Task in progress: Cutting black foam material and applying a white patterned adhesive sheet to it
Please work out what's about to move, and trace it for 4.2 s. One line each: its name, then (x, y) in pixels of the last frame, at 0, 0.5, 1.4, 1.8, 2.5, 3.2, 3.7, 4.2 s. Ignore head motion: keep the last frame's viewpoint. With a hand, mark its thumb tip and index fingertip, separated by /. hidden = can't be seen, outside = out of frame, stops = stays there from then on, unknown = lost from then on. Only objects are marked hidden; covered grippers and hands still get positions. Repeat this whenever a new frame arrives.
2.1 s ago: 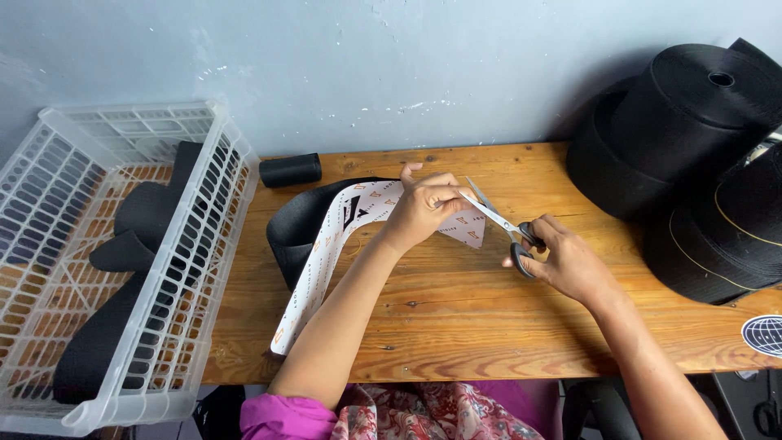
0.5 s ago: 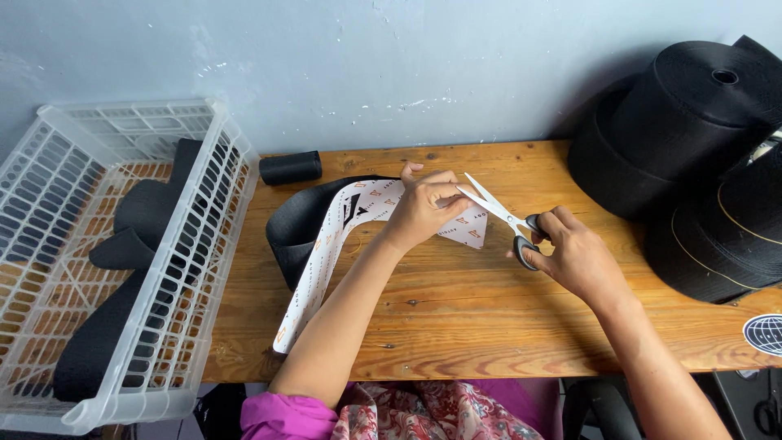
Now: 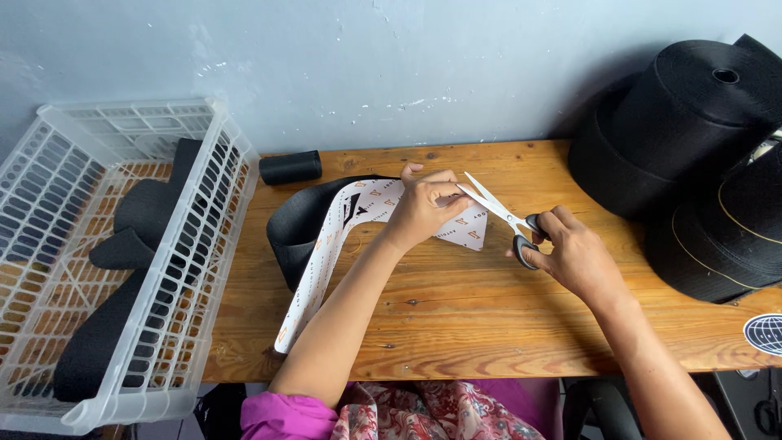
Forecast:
black-handled scissors: (511, 220) (514, 222) (522, 224) (520, 233) (500, 282) stops
white patterned sheet with black backing strip: (348, 208) (347, 208) (348, 208) (347, 209) (358, 215) (408, 197) (434, 214) (457, 175)
left hand: (468, 201)/(473, 199) (471, 203)/(471, 201) (475, 198)/(474, 194) (473, 196)/(473, 193) (474, 189)/(473, 150) (330, 224)/(316, 220) (322, 250)/(303, 259) (326, 222)/(299, 209)
right hand: (519, 253)/(538, 241) (521, 253)/(539, 243) (538, 245)/(554, 222) (535, 259)/(553, 233) (468, 197)/(493, 205) (581, 165)/(589, 172) (614, 162)/(620, 167) (645, 171)/(652, 167)

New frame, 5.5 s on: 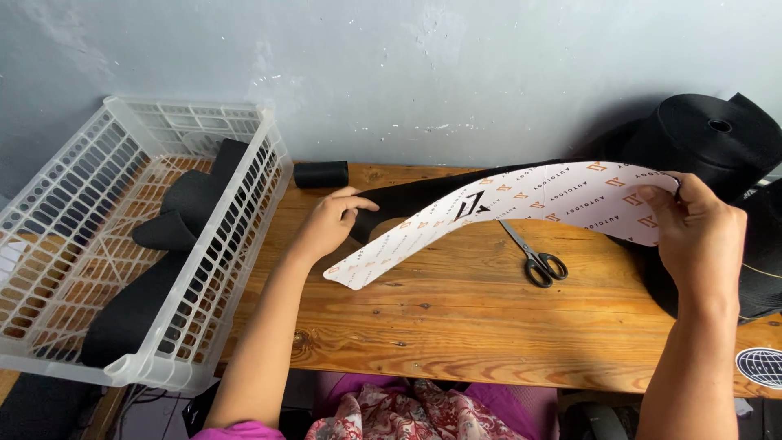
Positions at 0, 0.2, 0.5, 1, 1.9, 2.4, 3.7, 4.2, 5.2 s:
white patterned sheet with black backing strip: (472, 204) (471, 200) (474, 210) (468, 211) (453, 227) (451, 249) (454, 276) (434, 271) (426, 280)
left hand: (352, 211)/(378, 211) (369, 258)/(378, 213) (367, 243)/(354, 225) (350, 228)/(334, 235) (333, 201)/(320, 190) (347, 186)/(337, 185) (386, 178)/(372, 176) (376, 150)/(380, 159) (379, 161)/(379, 171)
right hand: (647, 189)/(653, 194) (645, 190)/(649, 187) (646, 192)/(652, 197) (631, 203)/(633, 209) (599, 232)/(593, 237) (563, 269)/(562, 247) (415, 213)/(429, 220) (413, 201)/(423, 209) (409, 212)/(419, 218)

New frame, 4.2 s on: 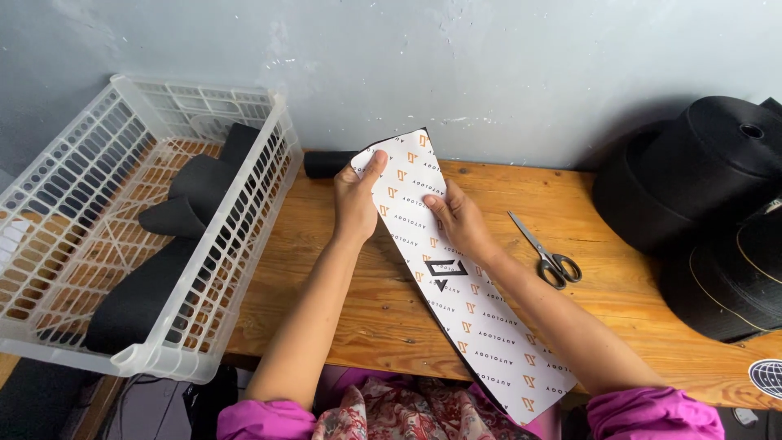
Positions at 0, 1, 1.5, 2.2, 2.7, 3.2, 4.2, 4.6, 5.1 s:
black-handled scissors: (544, 254) (544, 254) (544, 254) (544, 254) (544, 254) (544, 254) (543, 255) (517, 184) (498, 193)
white patterned sheet with black backing strip: (446, 270) (437, 279) (434, 281) (430, 283) (426, 300) (430, 305) (427, 299) (431, 302) (435, 306)
left hand: (393, 144)/(396, 153) (395, 155)/(394, 166) (399, 167)/(396, 176) (399, 168)/(396, 180) (419, 185)/(411, 198) (431, 193)/(418, 212) (412, 188)/(412, 195) (427, 186)/(417, 203) (427, 196)/(419, 210)
right hand: (426, 197)/(435, 205) (421, 208)/(430, 214) (416, 213)/(428, 217) (406, 230)/(423, 224) (437, 209)/(444, 200) (452, 176)/(454, 171) (560, 279)/(576, 269) (502, 217)/(495, 213) (483, 224)/(489, 219)

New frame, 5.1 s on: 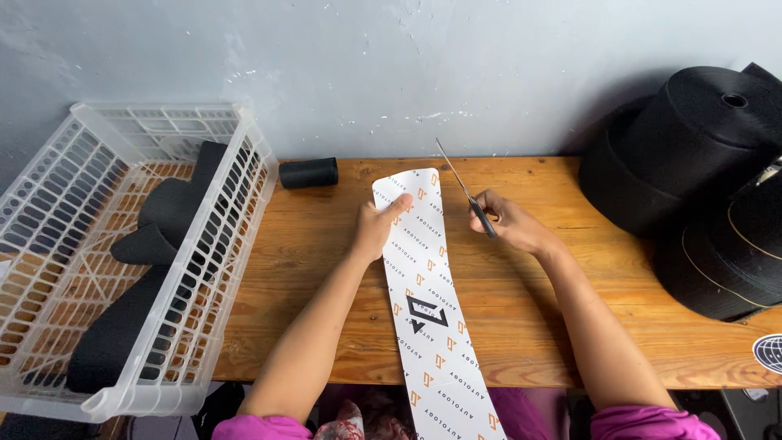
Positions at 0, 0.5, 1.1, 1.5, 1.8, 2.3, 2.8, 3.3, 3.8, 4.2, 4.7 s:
black-handled scissors: (469, 198) (471, 202) (470, 201) (470, 200) (471, 200) (471, 200) (471, 201) (482, 186) (478, 220) (494, 239) (494, 239)
left hand: (409, 199)/(402, 214) (411, 204)/(405, 216) (414, 204)/(407, 216) (416, 205)/(408, 218) (418, 203)/(411, 216) (419, 206)/(411, 218) (419, 207)/(411, 220) (412, 204)/(405, 219) (424, 196)/(417, 212) (440, 201)/(428, 218) (449, 230)/(428, 235)
right hand: (468, 223)/(475, 217) (473, 226)/(481, 225) (471, 226)/(480, 225) (472, 225)/(482, 225) (473, 226)/(484, 225) (475, 225)/(489, 226) (475, 223)/(490, 226) (484, 214)/(494, 211) (492, 244)/(508, 216) (426, 191)/(428, 166) (437, 162)/(441, 162)

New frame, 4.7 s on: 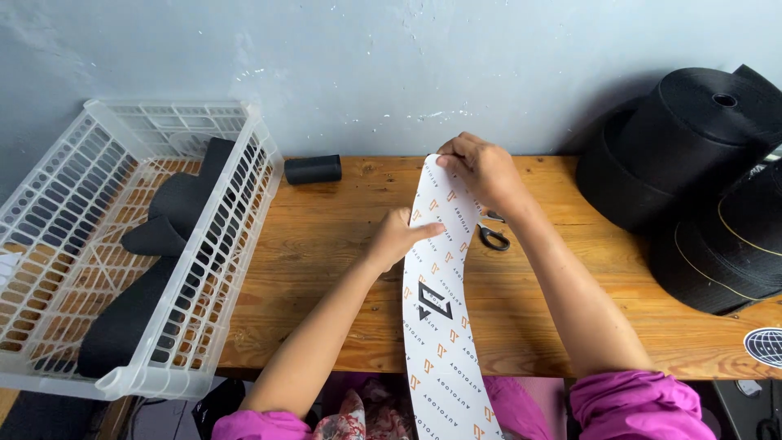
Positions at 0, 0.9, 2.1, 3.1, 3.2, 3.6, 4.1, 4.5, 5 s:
black-handled scissors: (486, 227) (486, 227) (486, 227) (486, 227) (486, 227) (489, 221) (516, 236) (578, 248) (555, 293)
white patterned sheet with black backing strip: (434, 301) (427, 191) (387, 208) (371, 208) (370, 208) (371, 206) (401, 203) (428, 200) (412, 192)
small black roll: (313, 170) (313, 170) hidden hidden hidden hidden (321, 174) (342, 178) (342, 178)
left hand: (450, 224)/(430, 230) (364, 217)/(363, 193) (462, 273)/(468, 268) (468, 248)/(459, 245) (465, 248)/(456, 247) (463, 251)/(453, 248) (483, 266)/(470, 262) (484, 280)/(471, 270) (468, 257)/(455, 248)
right hand: (439, 159)/(442, 159) (586, 108)/(586, 117) (517, 238)/(518, 245) (482, 246)/(484, 251) (484, 245)/(483, 251) (489, 231)/(502, 218) (522, 257)/(537, 246) (546, 269)/(535, 270) (518, 298)/(507, 322)

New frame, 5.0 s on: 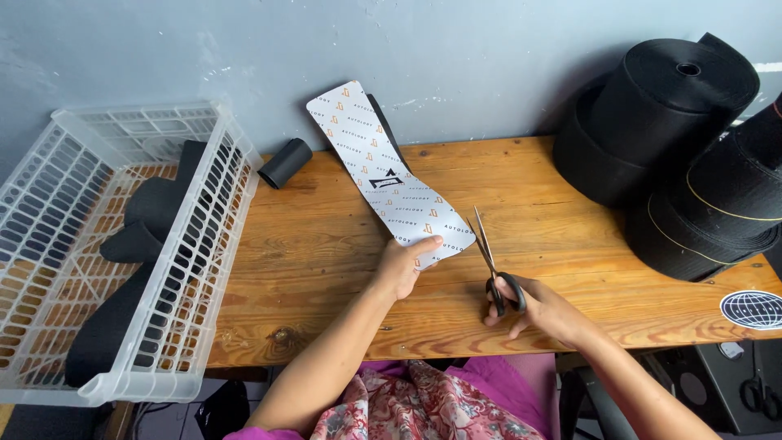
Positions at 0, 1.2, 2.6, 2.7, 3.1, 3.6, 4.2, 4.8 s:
black-handled scissors: (490, 263) (472, 246) stops
white patterned sheet with black backing strip: (386, 181) (362, 186) (361, 190) stops
right hand: (495, 278)/(487, 302) (479, 265)/(470, 286) (470, 268)/(477, 294) stops

